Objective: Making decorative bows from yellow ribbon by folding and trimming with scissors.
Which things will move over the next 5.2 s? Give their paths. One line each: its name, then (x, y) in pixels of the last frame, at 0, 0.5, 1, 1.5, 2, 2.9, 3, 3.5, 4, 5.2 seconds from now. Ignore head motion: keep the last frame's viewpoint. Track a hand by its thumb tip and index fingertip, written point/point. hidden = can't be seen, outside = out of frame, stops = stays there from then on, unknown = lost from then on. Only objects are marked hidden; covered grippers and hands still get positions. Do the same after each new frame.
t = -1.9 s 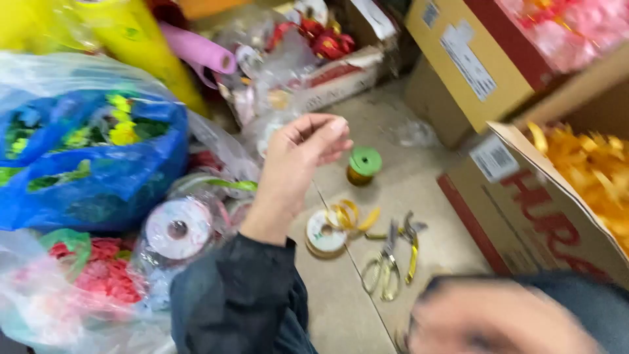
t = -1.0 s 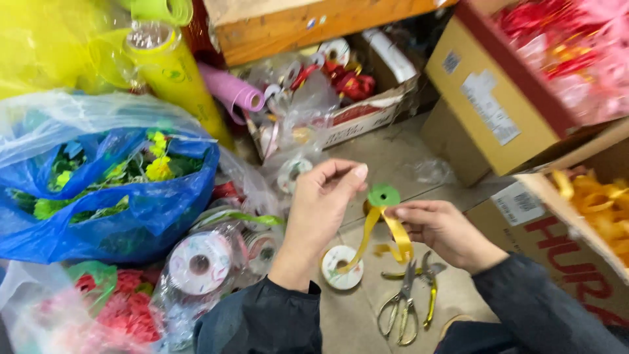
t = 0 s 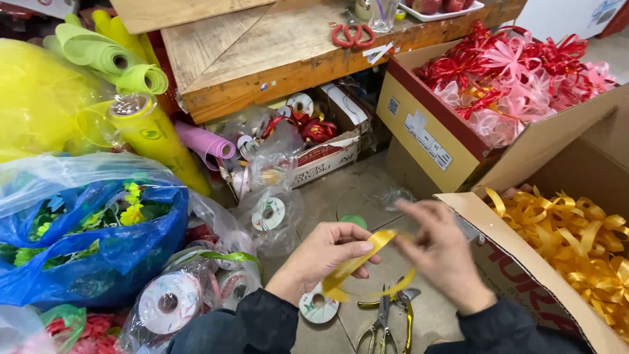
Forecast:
yellow satin ribbon: (366, 252) (385, 245) (375, 255) (389, 246) (366, 237) (367, 236) (369, 236) (370, 242) (374, 240) (379, 242)
thin wire tie: hidden hidden hidden hidden hidden (391, 235) (392, 235) (377, 237) (381, 239) (385, 254)
left hand: (373, 245)/(377, 246) (374, 253)/(376, 246) (379, 250)/(381, 233) (384, 262)/(383, 242) (371, 242)/(369, 242) (374, 235)/(369, 227) (377, 237)/(370, 228) (376, 241)/(372, 230) (378, 237)/(377, 231) (378, 240)/(367, 222)
right hand: (396, 243)/(395, 204) (407, 224)/(393, 220) (393, 236)/(383, 219) (406, 219)/(393, 209) (498, 211)/(500, 206) (402, 242)/(395, 233) (401, 242)/(396, 233) (389, 249)/(388, 241) (389, 246)/(388, 237) (395, 243)/(391, 246)

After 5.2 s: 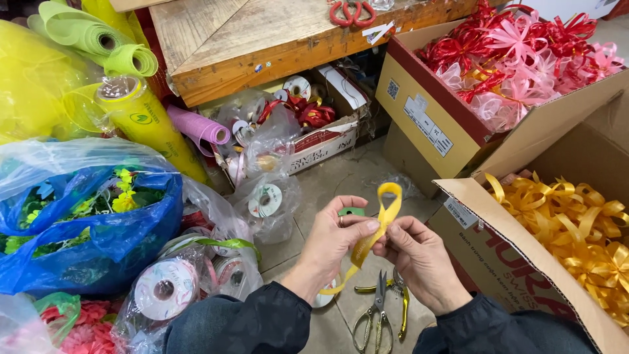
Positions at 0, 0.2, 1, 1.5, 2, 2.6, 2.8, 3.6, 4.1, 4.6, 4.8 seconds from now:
yellow satin ribbon: (377, 226) (383, 226) (385, 227) (475, 181) (381, 211) (417, 316) (412, 310) (383, 238) stops
left hand: (377, 224)/(366, 206) (379, 228)/(368, 206) (380, 229)/(367, 210) (405, 301)/(390, 289) (397, 48)/(411, 54) (402, 275)/(403, 299) (402, 281)/(408, 288) (361, 222)/(348, 211) (371, 237)/(371, 215) stops
right hand: (393, 227)/(389, 230) (390, 230)/(375, 219) (389, 229)/(380, 221) (491, 168)/(498, 154) (390, 275)/(373, 274) outside (348, 353)/(344, 353) (395, 228)/(386, 225) (394, 225)/(383, 220) (391, 228)/(379, 220) (389, 229)/(379, 222)

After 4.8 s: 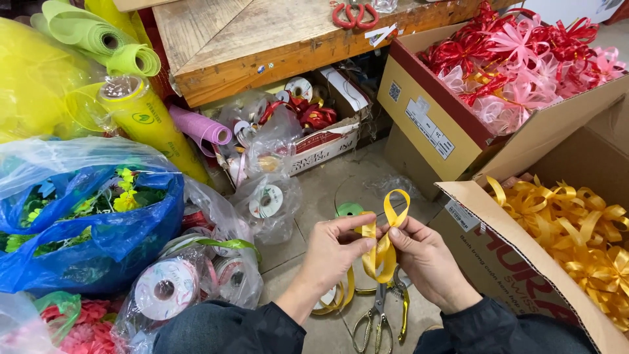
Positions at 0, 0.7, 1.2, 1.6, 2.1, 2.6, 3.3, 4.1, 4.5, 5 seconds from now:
yellow satin ribbon: (384, 242) (392, 242) (413, 248) (401, 231) (397, 230) (395, 233) (402, 224) (372, 271) (357, 325) (389, 238)
left hand: (376, 242)/(376, 216) (379, 260)/(381, 211) (381, 244)/(385, 246) (377, 242)/(368, 221) (380, 247)/(382, 222) (381, 246)/(380, 217) (379, 253)/(366, 202) (382, 188)/(366, 188) (411, 277)/(407, 319) (362, 223)/(360, 227)
right hand: (391, 231)/(380, 223) (385, 244)/(381, 235) (409, 253)/(404, 257) (404, 238)/(394, 236) (394, 235)/(384, 230) (395, 232)/(384, 229) (392, 222)/(385, 225) (376, 292)/(365, 289) (364, 350)/(340, 344) (392, 232)/(386, 231)

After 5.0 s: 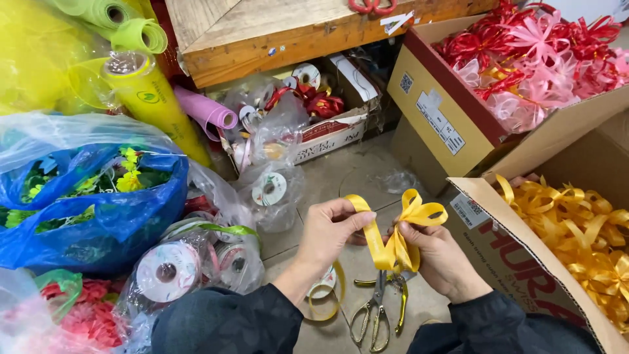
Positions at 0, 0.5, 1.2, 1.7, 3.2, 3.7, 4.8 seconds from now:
yellow satin ribbon: (399, 230) (406, 231) (402, 232) (399, 233) (413, 233) (405, 236) (432, 214)
left hand: (373, 214)/(370, 218) (386, 232)/(386, 208) (390, 239)/(390, 209) (385, 246)/(394, 213) (384, 244)/(391, 215) (383, 245)/(391, 218) (391, 260)/(370, 194)
right hand: (401, 225)/(395, 223) (408, 221)/(399, 219) (405, 225)/(395, 220) (389, 233)/(382, 227) (410, 234)/(401, 229) (396, 237)/(389, 230) (423, 213)/(417, 207)

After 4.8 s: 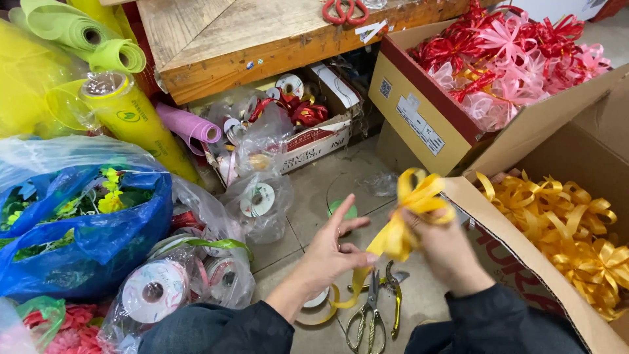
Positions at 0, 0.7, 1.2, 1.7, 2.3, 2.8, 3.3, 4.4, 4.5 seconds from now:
yellow satin ribbon: (411, 211) (361, 299) (359, 314) (382, 237) (387, 234) (387, 233) (381, 236) (399, 231) (398, 229)
left hand: (373, 260)/(351, 196) (415, 169)/(425, 134) (390, 254)/(382, 301) (344, 210)/(340, 213) (361, 238)/(357, 213) (368, 242)/(365, 215) (361, 248)/(369, 219) (362, 238)/(352, 212) (361, 240)/(360, 208)
right hand: (403, 212)/(397, 206) (351, 316)/(341, 309) (352, 332)/(336, 326) (373, 234)/(373, 227) (381, 224)/(374, 222) (380, 227)/(372, 227) (366, 233)/(366, 227) (391, 237)/(386, 220) (392, 237)/(387, 218)

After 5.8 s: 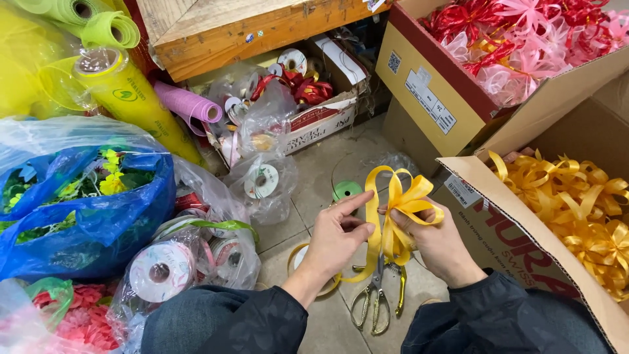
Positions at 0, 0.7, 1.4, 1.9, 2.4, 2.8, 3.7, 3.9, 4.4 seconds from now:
yellow satin ribbon: (399, 212) (402, 215) (390, 221) (522, 150) (404, 193) (377, 294) (389, 223) stops
left hand: (369, 229)/(372, 192) (370, 229)/(374, 194) (376, 235)/(387, 201) unknown
right hand: (383, 213)/(386, 201) (391, 210)/(386, 203) (374, 223)/(367, 213) (506, 143)/(515, 133) (396, 240)/(386, 236) (368, 322)/(358, 312) (381, 214)/(373, 210) (383, 214)/(374, 210) (387, 214)/(377, 213)

